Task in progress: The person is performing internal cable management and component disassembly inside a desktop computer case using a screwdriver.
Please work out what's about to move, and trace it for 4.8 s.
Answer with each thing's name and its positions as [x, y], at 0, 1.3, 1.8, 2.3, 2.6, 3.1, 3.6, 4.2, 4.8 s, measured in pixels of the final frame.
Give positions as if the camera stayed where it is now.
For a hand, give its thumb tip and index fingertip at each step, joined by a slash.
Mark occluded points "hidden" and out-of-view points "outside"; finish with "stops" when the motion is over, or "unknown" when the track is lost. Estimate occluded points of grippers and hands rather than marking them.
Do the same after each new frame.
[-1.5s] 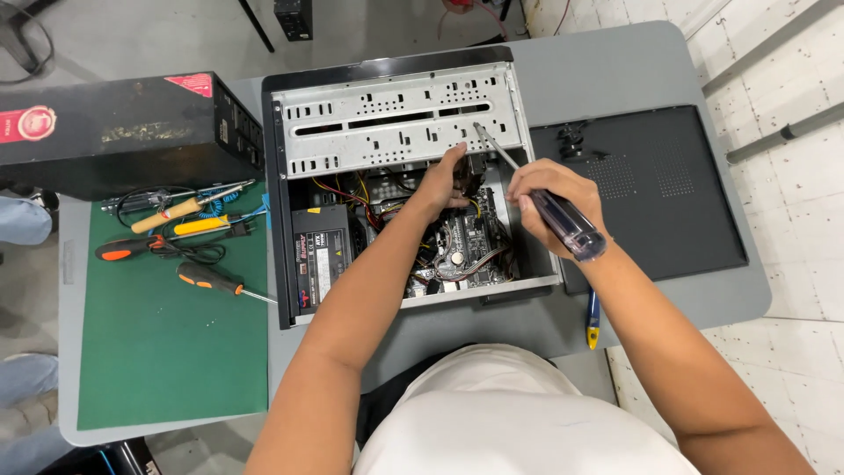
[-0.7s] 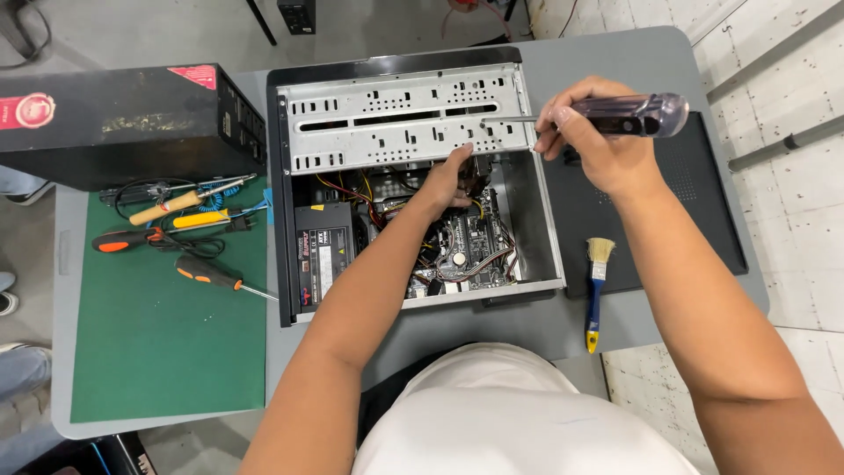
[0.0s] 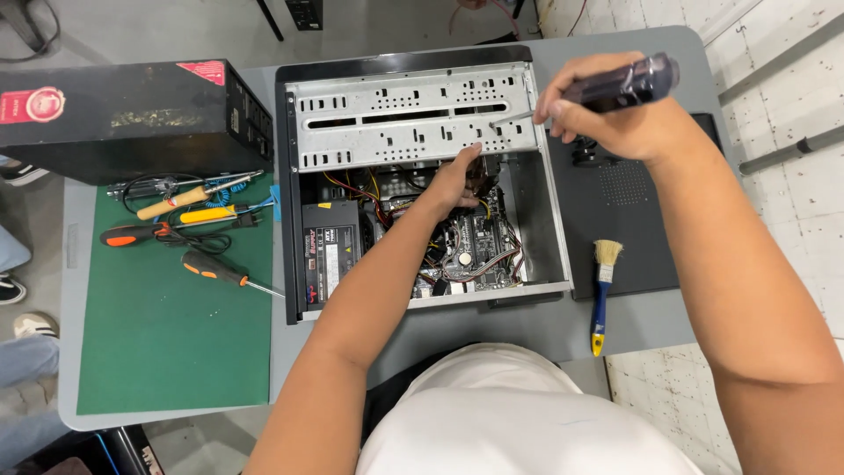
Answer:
long screwdriver with clear and black handle: [564, 103] hidden hidden hidden [600, 133] [590, 270] [259, 374] [136, 336] [165, 313]
left hand: [477, 143]/[474, 152] [483, 142]/[476, 168] [507, 187]/[473, 169] [486, 227]/[468, 201] [446, 269]/[453, 248] [424, 348]/[436, 344] [287, 388]/[297, 396] [149, 349]/[156, 358] [170, 330]/[148, 325]

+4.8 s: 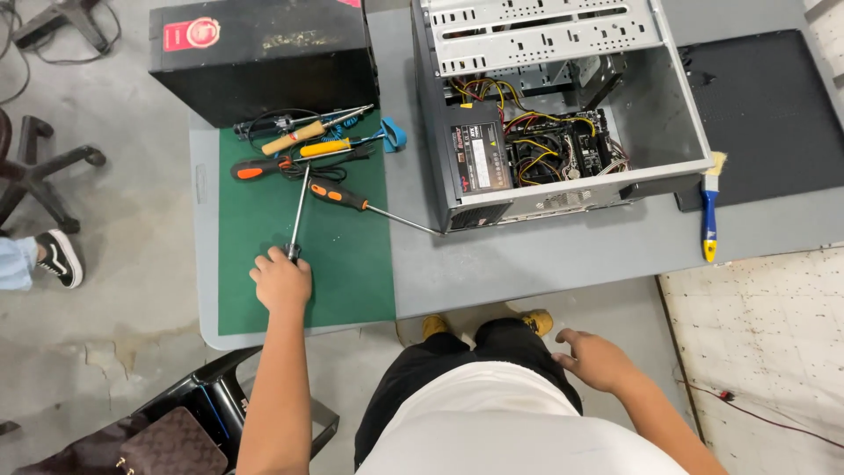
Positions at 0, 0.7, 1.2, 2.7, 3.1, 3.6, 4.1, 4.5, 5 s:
bundle of yellow, red and black power cables with connectors: [533, 146] [533, 146] [533, 146] [567, 61] [463, 117] [461, 124] [491, 147] [522, 141] [498, 158]
left hand: [298, 261]/[278, 257] [341, 201]/[339, 209] [486, 103]/[493, 112] [563, 52]/[571, 44] [468, 93]/[473, 83] [476, 102]/[482, 97] [531, 119]/[539, 117] [540, 136]/[528, 134] [524, 128]/[526, 141]
right hand: [555, 355]/[559, 343] [569, 346]/[574, 336] [661, 314]/[655, 312] [585, 137]/[575, 111] [555, 125]/[541, 108] [544, 116]/[542, 114] [542, 110]/[536, 110] [541, 127]/[527, 133] [466, 100]/[471, 101]

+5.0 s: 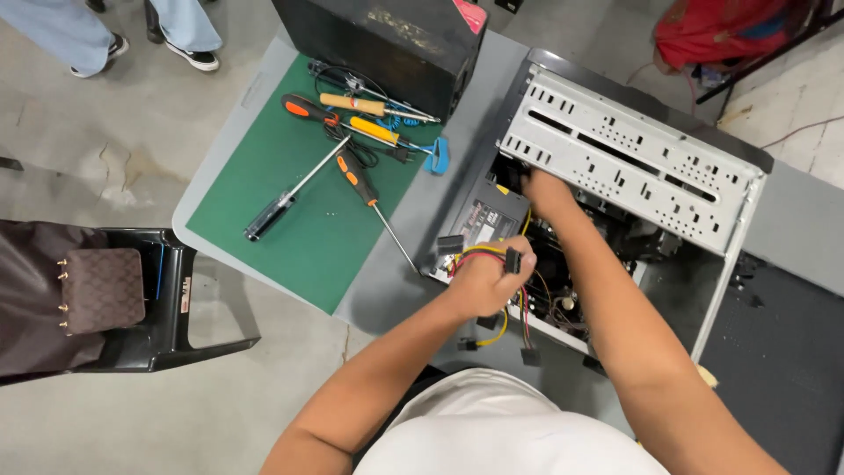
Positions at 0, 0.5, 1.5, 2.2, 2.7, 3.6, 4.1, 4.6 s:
bundle of yellow, red and black power cables with connectors: [493, 264] [491, 265] [492, 260] [484, 253] [483, 251] [486, 247] stops
multicolored motherboard power cable: hidden hidden hidden [593, 227] [573, 217] stops
right hand: [524, 175]/[530, 178] [500, 165]/[509, 162] [505, 167]/[509, 162] [586, 246]/[598, 229] [572, 234]/[581, 228] [575, 233]/[586, 227] stops

